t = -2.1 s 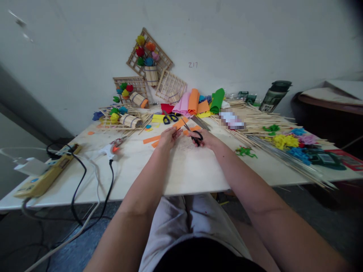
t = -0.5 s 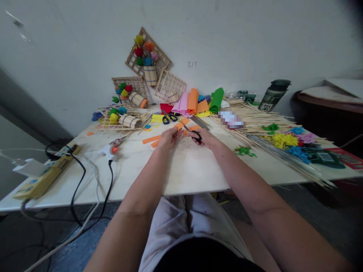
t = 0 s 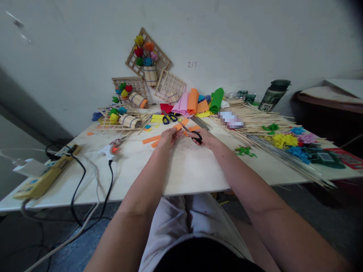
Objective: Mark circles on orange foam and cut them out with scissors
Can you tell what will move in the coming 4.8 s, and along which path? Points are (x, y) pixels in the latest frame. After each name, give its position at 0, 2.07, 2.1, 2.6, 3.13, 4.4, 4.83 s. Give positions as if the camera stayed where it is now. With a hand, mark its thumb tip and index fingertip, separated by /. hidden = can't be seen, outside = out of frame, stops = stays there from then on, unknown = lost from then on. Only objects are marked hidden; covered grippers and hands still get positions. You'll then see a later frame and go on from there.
black-handled scissors: (191, 132) (199, 133) (199, 133) (199, 133) (197, 131) (208, 122) (208, 121)
orange foam strip: (155, 144) (163, 136) (163, 136) (169, 127) (179, 126) (190, 133) (189, 134)
left hand: (176, 129)/(176, 128) (166, 137)/(162, 136) (166, 137)/(162, 136) (169, 132)/(167, 125) (177, 132)/(176, 124) (184, 140)/(186, 132) (188, 137)/(185, 140)
right hand: (186, 133)/(188, 137) (191, 128)/(195, 133) (191, 129)/(195, 133) (191, 131)/(197, 134) (191, 127)/(194, 132) (201, 124)/(204, 122) (200, 123)/(204, 119)

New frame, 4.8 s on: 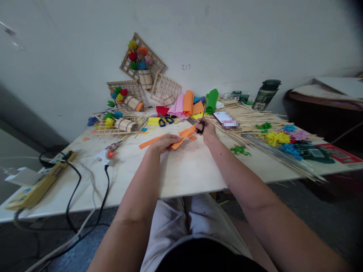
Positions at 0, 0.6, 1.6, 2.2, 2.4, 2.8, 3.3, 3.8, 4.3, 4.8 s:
black-handled scissors: (202, 122) (201, 122) (189, 132) (190, 133) (190, 132) (190, 132) (190, 132) stops
orange foam strip: (184, 136) (182, 130) (175, 122) (177, 124) (177, 124) (177, 124) (177, 125) stops
left hand: (184, 139)/(181, 142) (177, 131)/(175, 131) (170, 129)/(168, 128) (173, 129)/(171, 129) (173, 130)/(171, 129) stops
right hand: (195, 124)/(199, 121) (194, 124)/(198, 122) (184, 130)/(186, 135) (184, 131)/(187, 135) (184, 130)/(187, 135) (184, 130)/(187, 135) (185, 129)/(187, 134) stops

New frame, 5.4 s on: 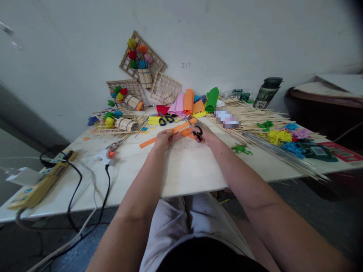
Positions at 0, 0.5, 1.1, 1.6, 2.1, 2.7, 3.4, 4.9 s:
orange foam strip: (181, 127) (181, 129) (177, 127) (175, 123) (175, 122) (177, 124) stops

